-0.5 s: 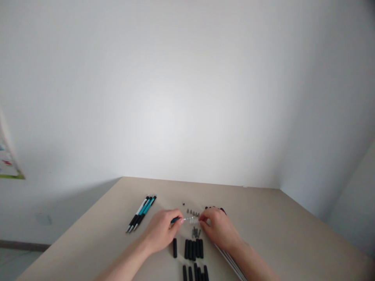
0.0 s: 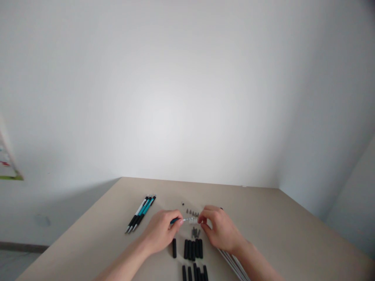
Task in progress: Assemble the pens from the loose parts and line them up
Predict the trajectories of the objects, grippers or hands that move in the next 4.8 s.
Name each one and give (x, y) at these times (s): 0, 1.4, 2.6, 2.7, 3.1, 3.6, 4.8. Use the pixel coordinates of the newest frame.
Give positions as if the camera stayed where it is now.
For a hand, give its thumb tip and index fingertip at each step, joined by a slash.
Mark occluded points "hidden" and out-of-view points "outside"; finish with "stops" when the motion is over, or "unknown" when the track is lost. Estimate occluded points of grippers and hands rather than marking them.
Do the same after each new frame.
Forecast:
slim black pen tube: (205, 273) (205, 273) (200, 247) (196, 232) (194, 219) (197, 219) (193, 223)
right hand: (206, 226)/(199, 226) (202, 216)/(197, 214) (213, 248)/(205, 247) (207, 234)/(203, 233) (202, 220)/(199, 219) (195, 221)/(193, 221) (193, 226)/(187, 223)

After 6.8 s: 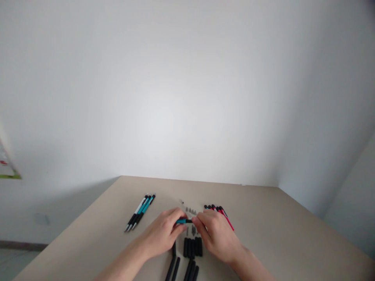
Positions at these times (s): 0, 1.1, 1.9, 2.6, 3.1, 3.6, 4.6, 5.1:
slim black pen tube: (190, 221) (185, 212) (184, 217) (183, 217) (183, 217) (184, 217) (185, 214) (187, 215)
black rubber grip: (200, 247) (200, 247) (200, 247) (200, 247) (200, 247) (201, 239) (197, 214) (197, 216)
left hand: (184, 223)/(187, 226) (182, 216)/(185, 216) (179, 218)/(181, 225) (178, 218)/(180, 225) (178, 219)/(179, 225) (180, 218)/(181, 224) stops
right hand: (195, 218)/(200, 232) (201, 209)/(201, 218) (205, 218)/(202, 221) (204, 229)/(199, 231) (203, 252)/(196, 239) (205, 248)/(200, 233) (202, 218)/(196, 210) (197, 219)/(195, 216)

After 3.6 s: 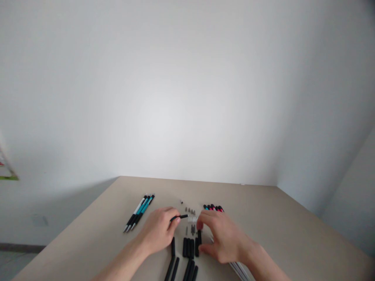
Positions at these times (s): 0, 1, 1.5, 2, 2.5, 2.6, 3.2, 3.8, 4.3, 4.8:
teal pen: (176, 218) (179, 215) (180, 216) (178, 220) (180, 222) (180, 222) (183, 212) (181, 214) (179, 215) (184, 219)
black rubber grip: (200, 238) (196, 213) (196, 215) (193, 218) (187, 222) (187, 222) (185, 212) (183, 213) (182, 213) (186, 219)
silver cone pen tip: (199, 217) (199, 217) (199, 217) (199, 217) (199, 217) (199, 217) (199, 217) (202, 219) (197, 212) (192, 218)
left hand: (179, 217)/(180, 224) (180, 216)/(181, 223) (181, 217)/(182, 223) (185, 222)/(189, 214) (186, 226)/(190, 222) (186, 225)/(190, 222) (182, 213)/(183, 218) (178, 212)/(175, 226) (185, 217)/(185, 216) (185, 219)/(179, 231)
right hand: (204, 248)/(200, 233) (201, 218)/(195, 210) (197, 218)/(194, 215) (191, 221)/(191, 220) (189, 219)/(195, 234) (189, 219)/(196, 236) (205, 203)/(206, 215) (204, 220)/(200, 219) (199, 212)/(197, 216) (195, 217)/(192, 220)

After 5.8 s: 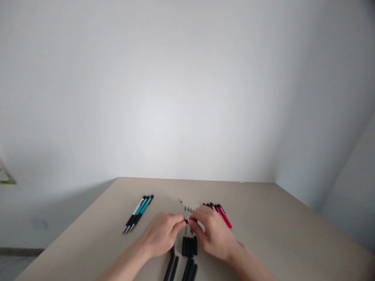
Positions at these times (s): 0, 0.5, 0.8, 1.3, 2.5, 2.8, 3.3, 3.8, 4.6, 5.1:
teal pen: (185, 221) (186, 222) (186, 223) (182, 219) (184, 208) (182, 206) (169, 226) (165, 222) (152, 200) (153, 201)
black rubber grip: (186, 221) (187, 222) (187, 221) (188, 220) (194, 209) (193, 209) (168, 242) (163, 237) hidden hidden
silver cone pen tip: (188, 222) (189, 223) hidden hidden hidden hidden (167, 257) (161, 252) hidden hidden
left hand: (185, 221)/(179, 233) (185, 222)/(180, 234) (186, 224)/(183, 236) (184, 219)/(183, 228) (173, 200)/(170, 212) (169, 197)/(167, 207) (172, 200)/(171, 196) (170, 197)/(169, 192) (153, 200)/(156, 195) (151, 203)/(151, 197)
right hand: (191, 220)/(193, 229) (193, 222)/(194, 230) (191, 223)/(196, 234) (194, 214)/(200, 229) (203, 209)/(209, 224) (198, 204)/(205, 227) (190, 220)/(193, 240) stops

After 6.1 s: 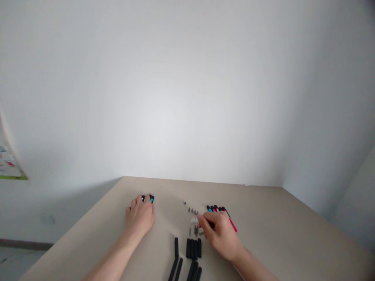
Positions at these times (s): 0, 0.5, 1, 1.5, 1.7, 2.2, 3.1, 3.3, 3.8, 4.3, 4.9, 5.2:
teal pen: (152, 201) (156, 199) (153, 201) hidden hidden hidden (147, 211) stops
red pen barrel: (230, 220) (230, 220) (227, 215) (227, 214) (227, 214) (227, 212) (187, 221) (187, 220) (183, 219) (183, 218) (184, 214) (186, 214)
small white plastic pen part: (200, 220) (200, 220) (200, 220) (200, 220) (200, 220) (200, 220) (200, 220) (200, 220) (200, 220) (200, 220) (198, 213) (195, 214)
left hand: (150, 204)/(149, 198) (152, 205)/(155, 197) (148, 211)/(156, 196) (146, 212)/(158, 197) (147, 211)/(157, 196) (155, 204)/(160, 193) (177, 217)/(183, 223) (176, 216)/(182, 222) (173, 216)/(179, 221) (175, 215)/(179, 220) stops
right hand: (199, 214)/(202, 234) (228, 201)/(227, 209) (231, 211)/(231, 215) (229, 211)/(231, 216) (229, 211)/(231, 216) (230, 209)/(231, 214) (211, 232)/(205, 234) (219, 234)/(213, 235) (237, 245)/(232, 245) (205, 218)/(202, 215) (200, 212)/(200, 217) (196, 213)/(196, 218)

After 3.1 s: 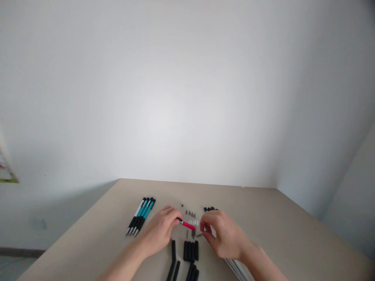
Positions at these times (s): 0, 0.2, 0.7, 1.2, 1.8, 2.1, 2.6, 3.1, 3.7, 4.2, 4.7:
red pen barrel: (186, 224) (185, 223) (182, 222) (182, 220) (183, 217) (184, 217) (186, 221) (186, 220) (180, 214) (179, 216) (180, 220)
small white plastic pen part: (198, 223) (198, 223) (198, 223) (198, 223) (196, 216) (193, 216) (194, 220) hidden hidden hidden hidden
white ink refill: (237, 262) (237, 262) (237, 262) (237, 262) (237, 262) (237, 262) (237, 262) (237, 262) (237, 262) (239, 262) (200, 218)
left hand: (176, 220)/(181, 226) (175, 219)/(180, 225) (171, 219)/(177, 223) (173, 218)/(177, 222) (174, 216)/(177, 222) (175, 217)/(177, 224) (177, 219)/(179, 226) (180, 223)/(181, 228) (178, 218)/(180, 222) (178, 219)/(180, 222) (183, 223)/(187, 224)
right hand: (209, 234)/(203, 236) (216, 236)/(211, 237) (234, 246)/(229, 247) (203, 220)/(200, 217) (198, 214)/(198, 219) (194, 215)/(194, 221) (194, 220)/(194, 223) (194, 218)/(191, 220) (233, 240)/(231, 244) (232, 242)/(231, 245) (206, 221)/(203, 225)

